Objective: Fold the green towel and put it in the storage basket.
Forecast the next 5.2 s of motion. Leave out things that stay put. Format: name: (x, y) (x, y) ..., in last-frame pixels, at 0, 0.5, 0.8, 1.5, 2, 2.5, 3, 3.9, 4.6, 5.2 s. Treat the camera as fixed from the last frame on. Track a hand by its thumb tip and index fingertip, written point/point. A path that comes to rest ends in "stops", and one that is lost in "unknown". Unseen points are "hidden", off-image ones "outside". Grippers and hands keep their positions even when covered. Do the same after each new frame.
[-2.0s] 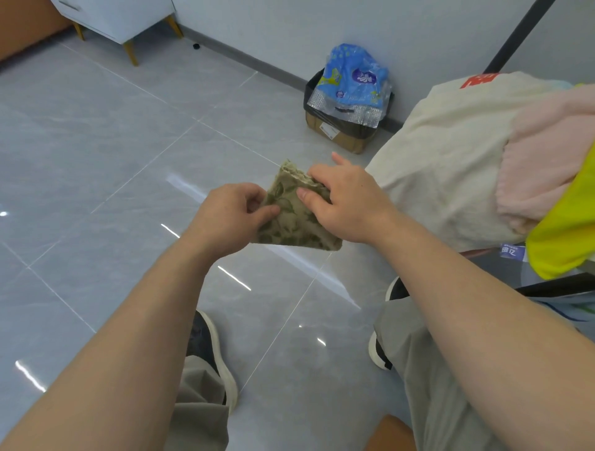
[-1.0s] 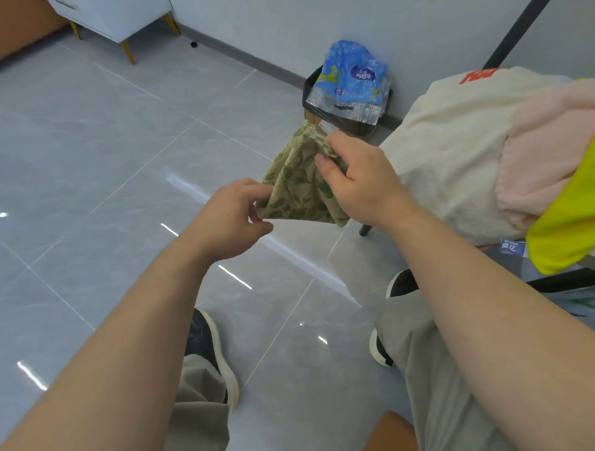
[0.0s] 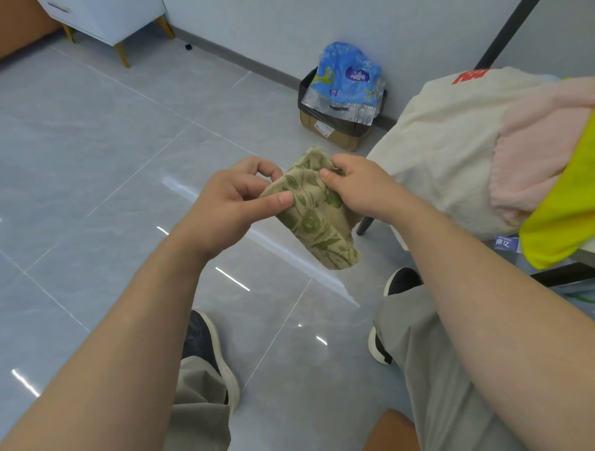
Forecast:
green floral towel: (314, 209) (312, 218) (316, 217) (298, 197) (307, 197) (320, 190) (331, 187) (315, 194) (323, 196) (332, 214)
left hand: (293, 201)/(293, 208) (291, 217)/(292, 220) (292, 230)/(302, 223) (267, 208)/(245, 192) (276, 186)/(277, 173) (311, 205)/(281, 185) (302, 215)/(309, 200) (283, 226)/(282, 205) (281, 234)/(299, 224) (299, 250)/(267, 198)
right hand: (320, 169)/(332, 185) (319, 175)/(332, 189) (319, 175)/(331, 188) (321, 156)/(337, 174) (324, 149)/(329, 167) (344, 147)/(343, 148) (358, 154)/(357, 155) (341, 157)/(337, 158) (348, 155)/(353, 146) (319, 181)/(324, 166)

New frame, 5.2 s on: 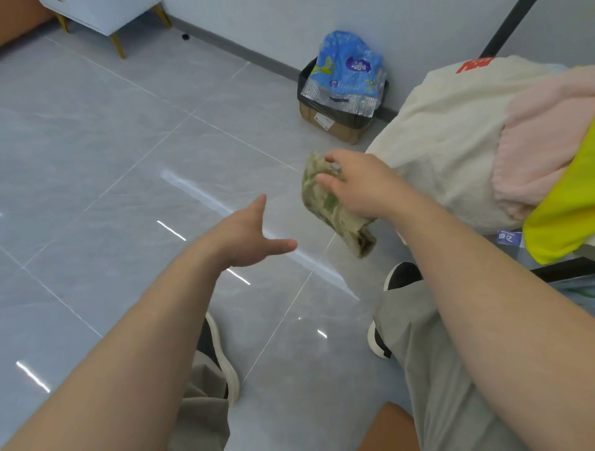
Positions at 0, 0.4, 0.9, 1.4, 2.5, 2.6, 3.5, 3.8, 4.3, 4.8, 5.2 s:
green floral towel: (331, 208) (311, 236) (287, 182) (295, 192) (287, 177) (286, 166) (289, 160) (291, 170) (294, 205) (285, 224) (241, 249)
left hand: (297, 245)/(265, 191) (289, 212)/(297, 212) (255, 153)/(248, 165) (255, 159)/(254, 177) (255, 182)/(261, 178) (253, 181)/(262, 168) (242, 173)/(257, 154) (234, 167)/(259, 167) (260, 205)/(265, 190) (255, 235)/(256, 222) (199, 266)/(203, 252)
right hand: (318, 175)/(323, 159) (290, 202)/(292, 207) (307, 159)/(301, 160) (322, 153)/(325, 164) (306, 179)/(301, 172) (313, 180)/(303, 158) (324, 160)/(310, 139) (328, 160)/(310, 158) (312, 203)/(319, 185) (305, 226)/(304, 221) (272, 247)/(273, 243)

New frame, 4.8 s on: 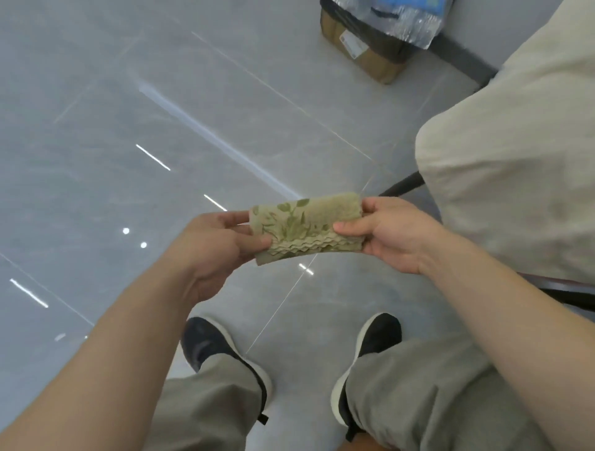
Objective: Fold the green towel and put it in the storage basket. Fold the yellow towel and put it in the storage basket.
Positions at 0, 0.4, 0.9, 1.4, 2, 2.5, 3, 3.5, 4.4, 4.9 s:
green floral towel: (306, 228) (213, 289) hidden hidden hidden hidden outside outside hidden hidden
left hand: (264, 246)/(264, 223) (180, 325)/(187, 290) unknown
right hand: (334, 235)/(330, 220) (295, 295)/(291, 271) unknown

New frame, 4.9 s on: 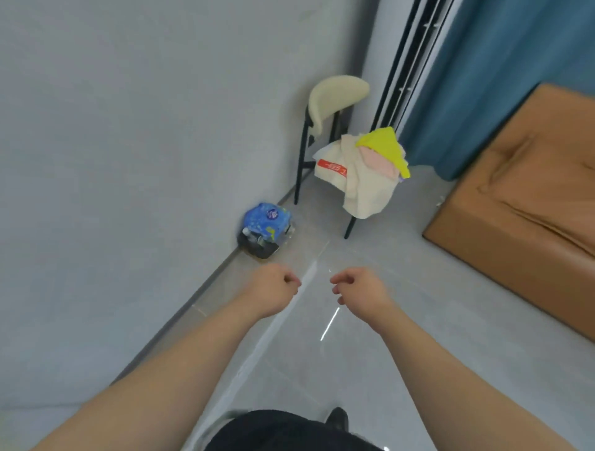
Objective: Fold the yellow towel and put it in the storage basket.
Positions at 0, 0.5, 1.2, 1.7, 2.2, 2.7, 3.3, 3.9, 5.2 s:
yellow towel: (385, 147) (385, 147) (385, 147) (385, 147) (382, 149) (435, 133) (456, 174) (410, 216) (406, 220)
left hand: (295, 282)/(299, 289) (412, 171)/(415, 176) (399, 120)/(403, 120) (389, 140)/(381, 147) (397, 157)/(393, 156) (448, 116)/(445, 114) (458, 162)/(457, 173) (418, 227)/(419, 220) (411, 230)/(406, 222)
right hand: (343, 288)/(331, 283) (450, 182)/(443, 179) (420, 117)/(417, 113) (393, 130)/(389, 134) (385, 149)/(382, 150) (432, 122)/(433, 124) (455, 158)/(455, 156) (401, 206)/(406, 203) (399, 211)/(401, 206)

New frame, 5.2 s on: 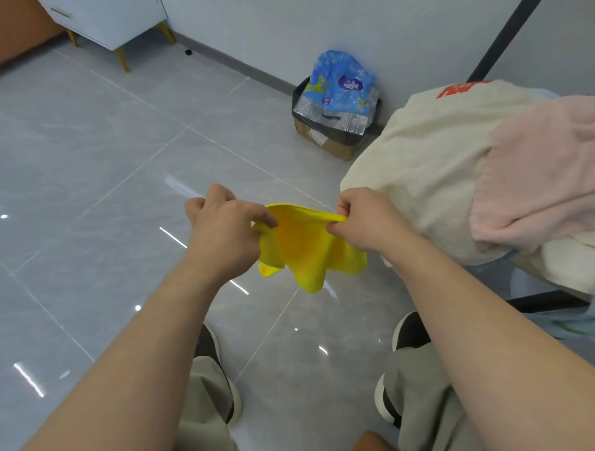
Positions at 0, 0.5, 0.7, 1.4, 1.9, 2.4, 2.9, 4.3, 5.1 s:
yellow towel: (305, 244) (303, 244) (306, 251) (309, 260) (306, 244) (310, 260) (317, 232) (289, 259) (298, 242)
left hand: (252, 229)/(277, 216) (258, 240)/(281, 218) (253, 241)/(279, 211) (248, 232)/(271, 230) (254, 227)/(270, 221) (257, 214)/(276, 213) (288, 221)/(305, 213) (299, 221)/(284, 222) (248, 228)/(250, 226)
right hand: (332, 225)/(345, 221) (334, 198)/(342, 218) (350, 219)/(350, 216) (354, 216)/(345, 217) (330, 217)/(351, 232) (327, 227)/(344, 236) (316, 195)/(313, 195) (312, 243)/(307, 253) (364, 204)/(349, 201)

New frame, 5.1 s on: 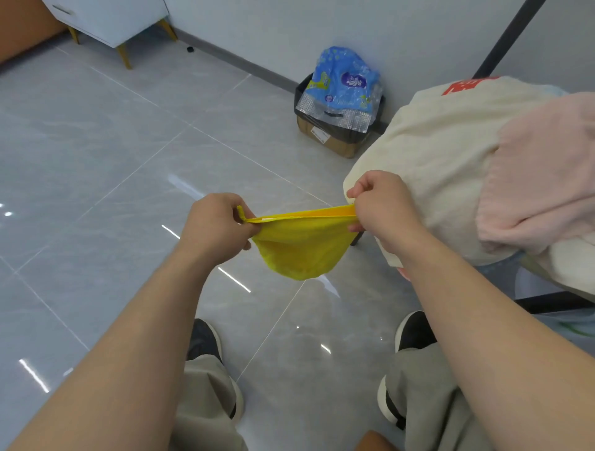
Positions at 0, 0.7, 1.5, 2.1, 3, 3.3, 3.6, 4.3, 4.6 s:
yellow towel: (301, 242) (301, 238) (294, 241) (303, 270) (309, 250) (312, 242) (309, 240) (294, 246) (290, 251)
left hand: (251, 227)/(252, 226) (259, 215)/(261, 221) (254, 210)/(250, 210) (305, 231)/(292, 211) (306, 243)/(309, 220) (294, 246)/(299, 226) (280, 245)/(277, 247) (244, 287)/(217, 300) (219, 303)/(201, 312)
right hand: (369, 203)/(353, 200) (346, 211)/(331, 205) (352, 227)/(354, 225) (299, 233)/(298, 223) (349, 178)/(343, 183) (353, 173)/(348, 177) (361, 169)/(356, 174) (349, 175)/(345, 180) (353, 176)/(348, 180)

